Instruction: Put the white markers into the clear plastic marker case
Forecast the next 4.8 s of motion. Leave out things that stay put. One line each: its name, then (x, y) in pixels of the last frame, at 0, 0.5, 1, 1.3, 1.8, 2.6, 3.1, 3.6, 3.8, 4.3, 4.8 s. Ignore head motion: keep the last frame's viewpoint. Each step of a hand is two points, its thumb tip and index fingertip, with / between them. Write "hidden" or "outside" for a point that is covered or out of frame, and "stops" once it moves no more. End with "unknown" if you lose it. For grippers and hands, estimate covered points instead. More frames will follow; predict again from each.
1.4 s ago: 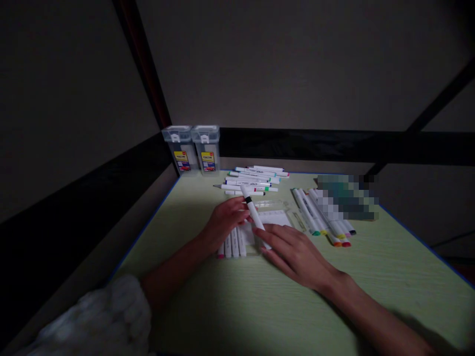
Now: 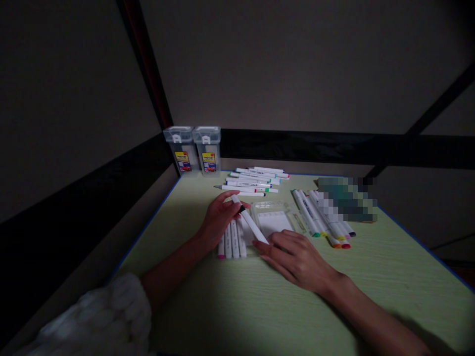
left hand: (243, 204)/(240, 194) (244, 205)/(235, 199) (244, 205)/(235, 198) (245, 208)/(236, 199) (243, 208)/(237, 198) (247, 211)/(245, 197) (238, 208)/(244, 202) (234, 209)/(246, 207) (233, 211)/(246, 207) (235, 214)/(246, 209) (237, 217)/(248, 209)
right hand: (264, 255)/(254, 245) (264, 256)/(256, 246) (266, 256)/(256, 248) (265, 256)/(255, 247) (264, 254)/(271, 266) (260, 260)/(262, 266) (258, 258)/(254, 259) (257, 260)/(250, 256) stops

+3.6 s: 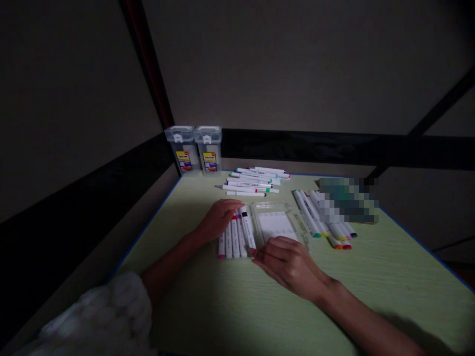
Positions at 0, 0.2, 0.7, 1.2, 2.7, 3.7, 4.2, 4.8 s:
left hand: (235, 209)/(247, 207) (234, 211)/(246, 207) (236, 214)/(247, 209) (238, 217)/(249, 209) (240, 217)/(247, 209) (238, 219)/(246, 211) (238, 218)/(246, 211) (244, 206)/(242, 212)

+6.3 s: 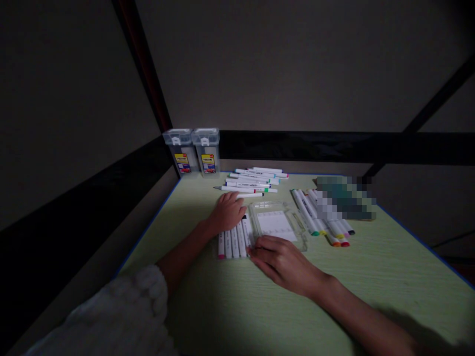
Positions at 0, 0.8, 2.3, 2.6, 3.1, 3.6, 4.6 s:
white marker with dark end: (246, 195) (246, 194) (258, 197) (270, 203) (266, 201) (268, 203) (278, 219)
left hand: (245, 208)/(243, 203) (245, 208)/(243, 204) (237, 215)/(250, 211) (252, 221)/(253, 211) (260, 225)/(254, 211) (261, 230)/(255, 212) (264, 232)/(266, 223)
right hand: (252, 258)/(250, 260) (253, 259)/(250, 261) (253, 260)/(249, 260) (254, 260)/(246, 247) (259, 251)/(253, 233) (261, 246)/(254, 222) (299, 204)/(298, 205)

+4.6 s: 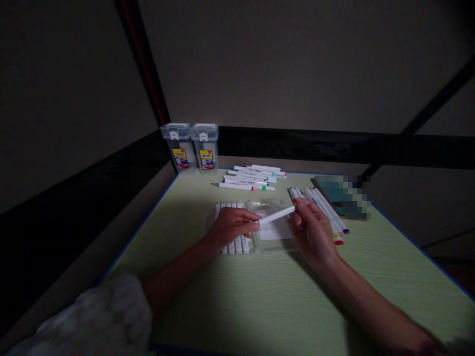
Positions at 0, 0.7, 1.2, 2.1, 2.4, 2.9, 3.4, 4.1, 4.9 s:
white marker with dark end: (275, 216) (268, 211) (264, 210) (261, 209) (260, 210) (258, 209) (256, 207) (258, 209) (247, 222)
left hand: (261, 228)/(263, 220) (247, 204)/(247, 206) (243, 201)/(243, 202) (239, 199)/(238, 199) (235, 195)/(237, 199) (235, 194)/(237, 197) (232, 192)/(237, 195) (235, 196)/(236, 194) (234, 196)/(239, 196)
right hand: (297, 201)/(295, 203) (292, 203)/(294, 215) (287, 208)/(289, 213) (285, 212)/(287, 215) (286, 208)/(287, 219) (283, 210)/(286, 216) (280, 213)/(283, 215) (278, 214)/(281, 216) (264, 250)/(257, 247)

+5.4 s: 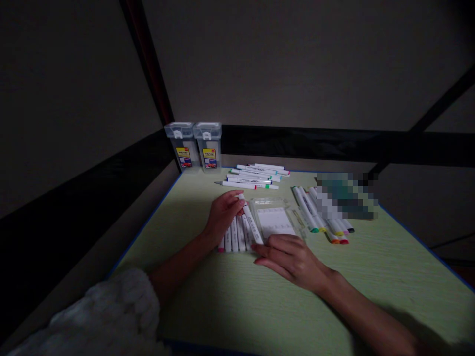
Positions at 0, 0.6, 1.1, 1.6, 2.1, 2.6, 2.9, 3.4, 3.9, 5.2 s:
left hand: (246, 201)/(245, 193) (249, 207)/(248, 200) (244, 210)/(250, 200) (243, 213)/(248, 197) (241, 215)/(249, 201) (241, 217)/(249, 202) (241, 217)/(249, 201) (242, 217)/(249, 201) (241, 216)/(250, 201) (241, 216)/(255, 214)
right hand: (259, 262)/(252, 252) (257, 264)/(249, 254) (257, 259)/(249, 249) (256, 258)/(248, 249) (255, 258)/(249, 251) (254, 255)/(248, 248) (254, 254)/(246, 246) (255, 253)/(248, 238) (255, 251)/(250, 241) (256, 254)/(252, 245)

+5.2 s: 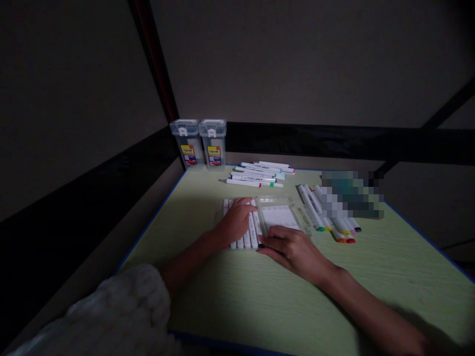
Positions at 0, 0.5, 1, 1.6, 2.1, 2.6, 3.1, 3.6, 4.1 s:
left hand: (246, 214)/(260, 212) (252, 214)/(260, 211) (250, 212)/(259, 208) (250, 209)/(254, 205) (255, 218)/(259, 206) (255, 219)/(259, 206) (251, 215)/(243, 182) (246, 212)/(242, 181) (239, 180)/(238, 170)

